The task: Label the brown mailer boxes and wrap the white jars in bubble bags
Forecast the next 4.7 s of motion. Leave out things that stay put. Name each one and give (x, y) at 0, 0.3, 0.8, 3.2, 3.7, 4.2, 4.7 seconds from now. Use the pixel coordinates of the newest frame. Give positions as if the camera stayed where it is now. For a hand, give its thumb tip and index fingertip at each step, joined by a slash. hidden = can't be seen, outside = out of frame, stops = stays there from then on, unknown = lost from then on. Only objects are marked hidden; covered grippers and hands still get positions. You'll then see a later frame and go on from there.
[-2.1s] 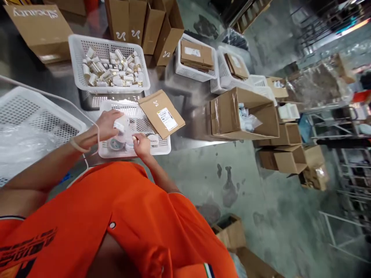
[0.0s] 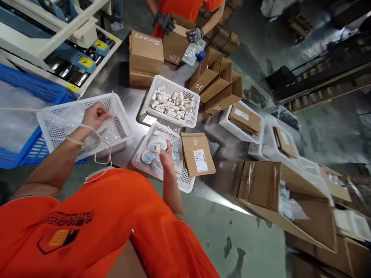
white jar with pale blue label: (157, 145) (151, 148) (180, 155) (168, 148) (162, 157) (170, 154) hidden
clear bubble bag: (110, 122) (136, 132) (155, 139) (163, 137) (155, 145) (161, 144) (161, 144)
left hand: (113, 116)/(104, 113) (138, 138)/(138, 131) (156, 134)/(150, 130) (156, 147)/(164, 140) (153, 148)/(167, 139) (152, 141)/(163, 141) (91, 109)/(92, 107)
right hand: (155, 146)/(160, 141) (152, 147)/(153, 142) (182, 153)/(179, 155) (165, 150)/(177, 145) (163, 158)/(165, 152) (171, 173)/(175, 166) (146, 161)/(147, 159)

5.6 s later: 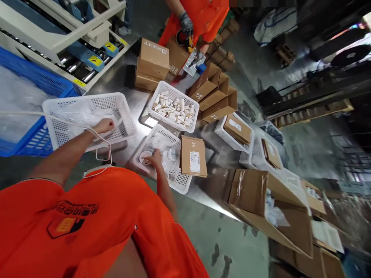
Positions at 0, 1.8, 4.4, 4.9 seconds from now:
white jar with pale blue label: (146, 158) (153, 161) (159, 125) (142, 130)
clear bubble bag: hidden (113, 127) (129, 122) (144, 124)
right hand: (147, 159)/(152, 152) (154, 164)/(158, 154) (155, 134)/(164, 123) (138, 134)/(141, 124)

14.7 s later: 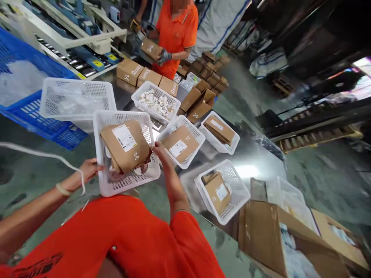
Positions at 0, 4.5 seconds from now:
white perforated basket: (126, 151) (134, 130)
stack of flat brown mailer boxes: (125, 145) (168, 137)
left hand: (110, 168)/(107, 163) (123, 120)/(127, 117)

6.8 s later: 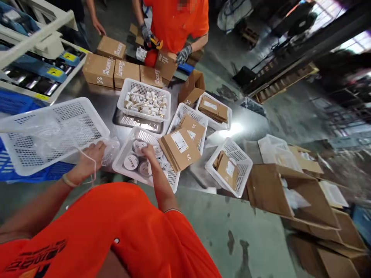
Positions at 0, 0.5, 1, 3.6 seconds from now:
clear bubble bag: (110, 151) (113, 146) (118, 141) hidden
white jar with printed lid: (140, 147) (133, 144) (124, 141) hidden
left hand: (100, 155)/(106, 151) (107, 147)/(110, 141) (116, 146)/(121, 138) unknown

